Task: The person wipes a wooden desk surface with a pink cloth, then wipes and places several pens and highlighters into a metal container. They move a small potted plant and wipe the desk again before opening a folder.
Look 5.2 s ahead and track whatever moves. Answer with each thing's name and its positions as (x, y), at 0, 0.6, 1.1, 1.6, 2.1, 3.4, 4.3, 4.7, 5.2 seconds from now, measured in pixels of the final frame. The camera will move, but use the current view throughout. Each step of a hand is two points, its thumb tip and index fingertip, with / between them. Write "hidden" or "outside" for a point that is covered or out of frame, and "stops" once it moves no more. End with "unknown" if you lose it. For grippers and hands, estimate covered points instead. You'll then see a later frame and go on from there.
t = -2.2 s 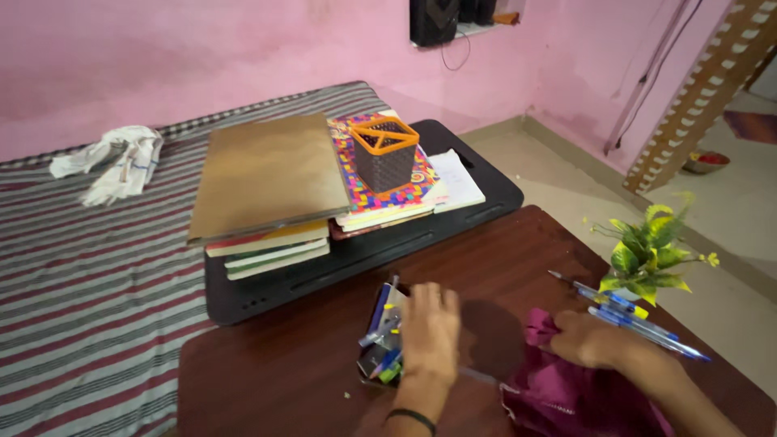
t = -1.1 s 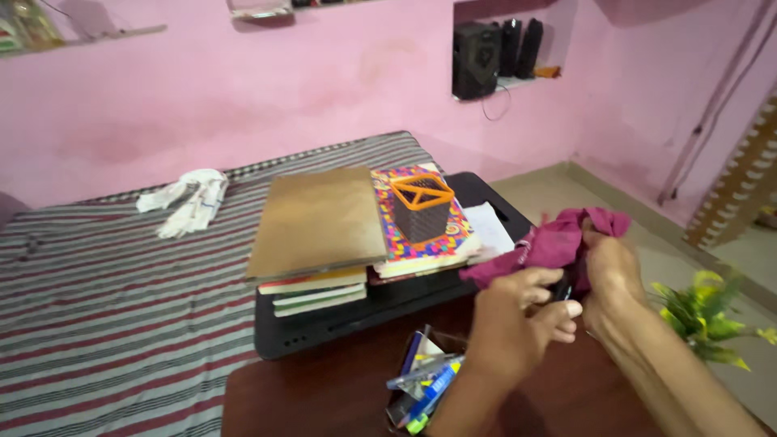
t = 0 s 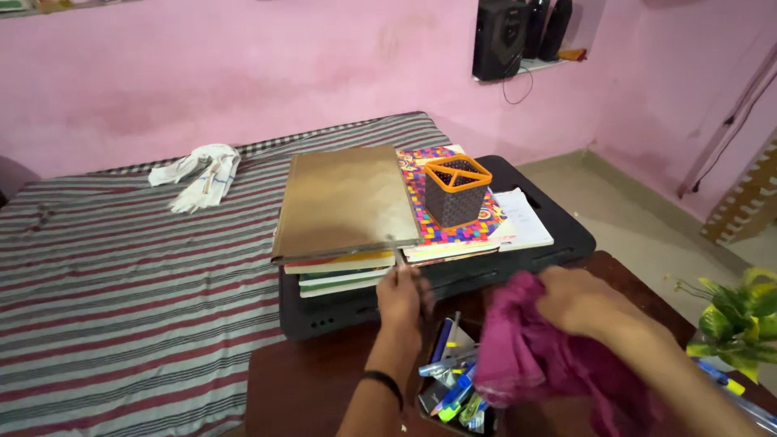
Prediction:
pink cloth: (546, 358) (566, 399) (633, 436) outside outside outside (573, 382) (606, 318) (528, 388)
blue glue stick with yellow cap: (721, 378) (721, 378) (721, 378) hidden hidden (583, 385) hidden hidden hidden
blue ballpoint pen: (752, 401) (752, 401) (752, 401) (752, 401) (752, 382) (712, 408) outside stops
blue ballpoint pen: hidden hidden hidden hidden (698, 382) (682, 417) outside stops
black pen: (401, 261) (469, 343) stops
left hand: (405, 262)/(418, 270) (454, 327)/(458, 331) (586, 365)/(596, 352) outside outside (578, 393)/(565, 378) (589, 367)/(597, 344) (564, 333)/(578, 312) (486, 303)/(498, 309)
right hand: (544, 298)/(546, 285) (571, 340)/(550, 324) (628, 390)/(617, 355) (681, 407)/(733, 379) (658, 399)/(695, 356) (682, 436)/(671, 396) (624, 352)/(584, 351) (604, 288)/(586, 299) (497, 322)/(501, 318)

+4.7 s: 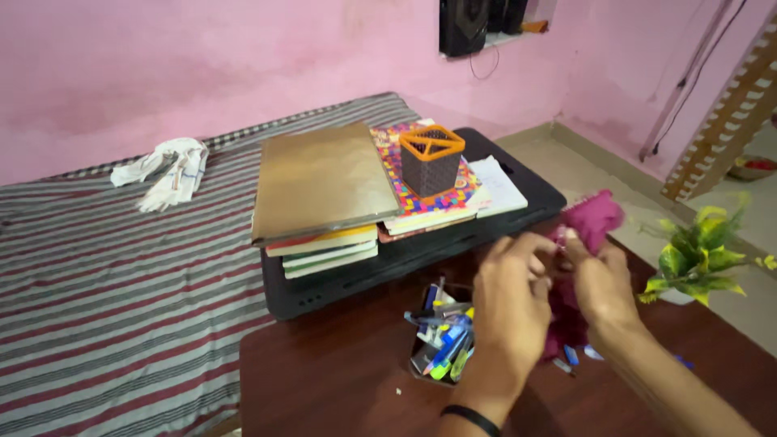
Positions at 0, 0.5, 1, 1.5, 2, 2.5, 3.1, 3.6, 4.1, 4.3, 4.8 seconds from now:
pink cloth: (577, 261) (510, 333) (539, 349) (598, 365) (631, 393) outside (622, 167) (583, 9) (485, 44) (496, 65) (518, 133)
blue glue stick with yellow cap: hidden hidden (483, 318) (456, 327) (448, 346) stops
clear pen with black grip: (621, 283) (621, 283) (621, 283) (621, 283) (621, 283) (557, 364) (606, 173) outside hidden hidden hidden
left hand: (537, 275)/(550, 254) (466, 261)/(478, 266) (476, 283)/(492, 287) (442, 336)/(431, 302) (534, 353)/(536, 337) (533, 353)/(532, 342) (636, 169)/(619, 143) (652, 3)/outside (494, 143)/(495, 113) (499, 148)/(500, 140) (503, 170)/(481, 180)
right hand: (573, 234)/(558, 247) (478, 276)/(481, 274) (488, 282)/(505, 271) (551, 298)/(559, 293) (614, 336)/(629, 331) (636, 423)/(626, 386) (633, 110)/(602, 130) outside (486, 76)/(495, 63) (504, 74)/(506, 77) (511, 119)/(500, 120)

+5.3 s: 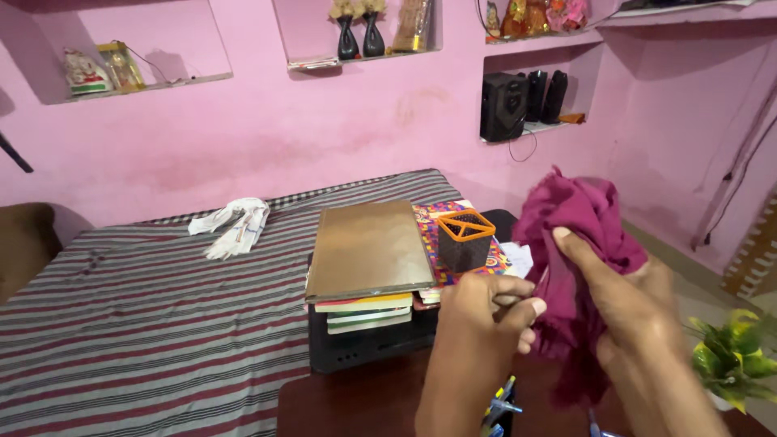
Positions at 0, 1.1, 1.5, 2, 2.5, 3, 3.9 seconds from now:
pink cloth: (571, 261) (662, 413) outside (622, 347) (539, 312) (524, 366) (562, 328)
blue ballpoint pen: (591, 400) (591, 400) (583, 385) (664, 354) (545, 279) (512, 348) (474, 352)
left hand: (540, 300)/(536, 292) (577, 407)/(581, 400) (585, 426)/(580, 404) (654, 373)/(641, 357) (555, 333)/(527, 311) (484, 294)/(502, 292) (473, 380)/(472, 375)
right hand: (558, 234)/(566, 219) (642, 366)/(642, 366) (664, 393)/(663, 392) (644, 312)/(632, 313) (531, 274)/(532, 284) (501, 311)/(507, 300) (564, 297)/(581, 290)

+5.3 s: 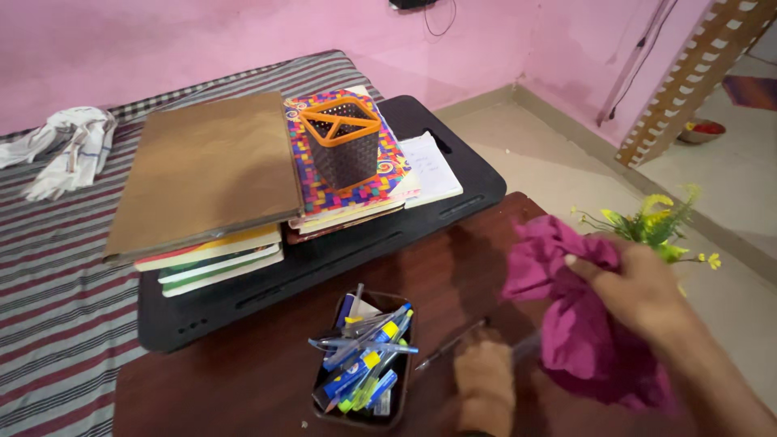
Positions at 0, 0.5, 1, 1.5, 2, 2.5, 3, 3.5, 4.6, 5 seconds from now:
pink cloth: (580, 310) (511, 261) (500, 234) (421, 273) (421, 298) (432, 310) (511, 308) (559, 337) (578, 228) (485, 229)
blue ballpoint pen: (522, 347) (512, 334) (486, 301) (408, 186) (377, 351) (386, 282) (361, 316) (376, 347) (376, 347) hidden
blue ballpoint pen: (439, 412) (439, 412) (439, 412) (439, 412) (439, 412) (439, 412) (439, 412) (439, 412) (579, 323) (440, 220)
left hand: (507, 382)/(494, 359) (516, 314)/(510, 312) (508, 291)/(504, 287) (400, 269)/(388, 265) (405, 313)/(403, 311) (372, 309)/(375, 308) (340, 313)/(339, 317) (456, 344)/(456, 324) (581, 334)/(595, 340) (415, 249)/(417, 252)
right hand: (572, 264)/(579, 253) (537, 240)/(530, 251) (529, 191)/(512, 202) (425, 194)/(425, 211) (421, 235)/(430, 216) (440, 257)/(449, 279) (498, 296)/(522, 315) (565, 316)/(579, 324) (631, 191)/(622, 188) (495, 204)/(477, 207)

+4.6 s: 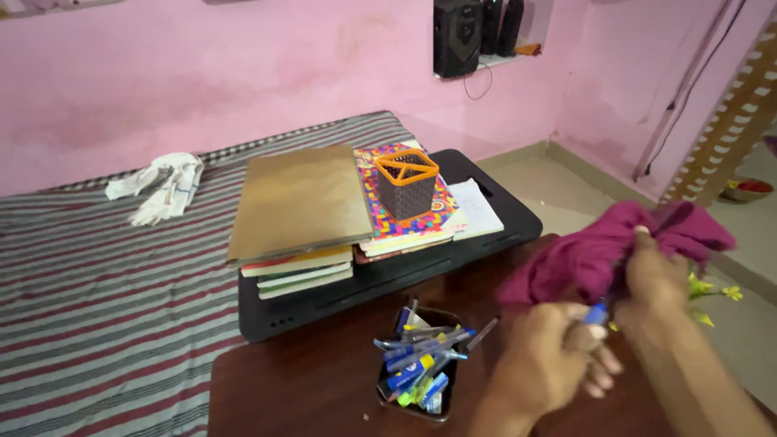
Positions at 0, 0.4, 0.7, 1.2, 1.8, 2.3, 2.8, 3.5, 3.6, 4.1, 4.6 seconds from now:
pink cloth: (601, 255) (516, 251) (506, 236) (454, 292) (515, 310) (561, 328) (580, 351) (574, 349) (573, 348) (552, 278) (507, 370)
clear pen with black grip: (482, 334) (482, 334) (482, 334) (482, 334) (482, 334) (482, 334) (482, 334) (482, 334) (482, 334) (465, 313) (446, 289)
blue ballpoint pen: (597, 312) (490, 237) (521, 179) (422, 240) (405, 336) (402, 336) (409, 343) (413, 353) (413, 353) (413, 353) hidden
left hand: (600, 323)/(613, 331) (475, 255)/(475, 259) (461, 247)/(470, 258) (410, 223)/(422, 227) (429, 354)/(418, 327) (412, 346)/(407, 336) (424, 343)/(424, 320) (485, 354)/(476, 335) (500, 345)/(487, 332) (571, 315)/(565, 330) (437, 317)/(424, 324)
right hand: (641, 226)/(636, 224) (533, 228)/(518, 232) (512, 225)/(520, 230) (472, 229)/(476, 252) (550, 248)/(554, 261) (598, 257)/(616, 261) (605, 277)/(622, 273) (595, 296)/(610, 298) (594, 298)/(598, 307) (581, 259)/(561, 268) (512, 318)/(548, 291)

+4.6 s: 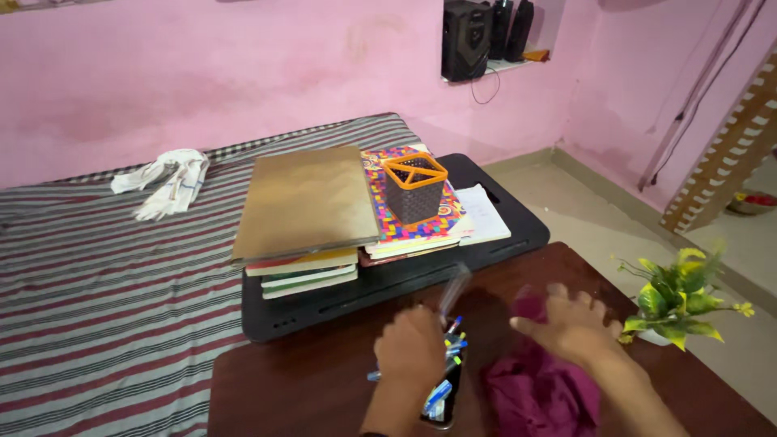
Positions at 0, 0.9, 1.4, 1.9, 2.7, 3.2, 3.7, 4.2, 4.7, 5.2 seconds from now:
dark rectangular pen container: (442, 382) (426, 367) (435, 375) (432, 331) (370, 97) (464, 131) (468, 175) (449, 195) (460, 192) (460, 192)
orange-rimmed mesh pen holder: (414, 187) (414, 187) (414, 187) (414, 187) (414, 187) (414, 189) (389, 170) (398, 167) (390, 172) (390, 172)
clear pen with black grip: (452, 295) (437, 337) (437, 337) (437, 337) hidden hidden hidden hidden hidden hidden
left hand: (442, 323)/(429, 330) (434, 390)/(432, 379) (434, 384)/(419, 367) (396, 287)/(362, 265) (319, 67)/(349, 97) (417, 217)/(390, 165) (392, 195)/(363, 149) (394, 193)/(376, 141) (446, 178)/(444, 147) (535, 307)/(532, 284)
right hand: (519, 327)/(555, 300) (461, 379)/(484, 373) (458, 380)/(477, 367) (469, 326)/(479, 313) (417, 100)/(422, 101) (497, 131)/(502, 126) (500, 179)/(502, 176) (477, 201)/(483, 203) (517, 220)/(522, 193) (688, 316)/(652, 284)

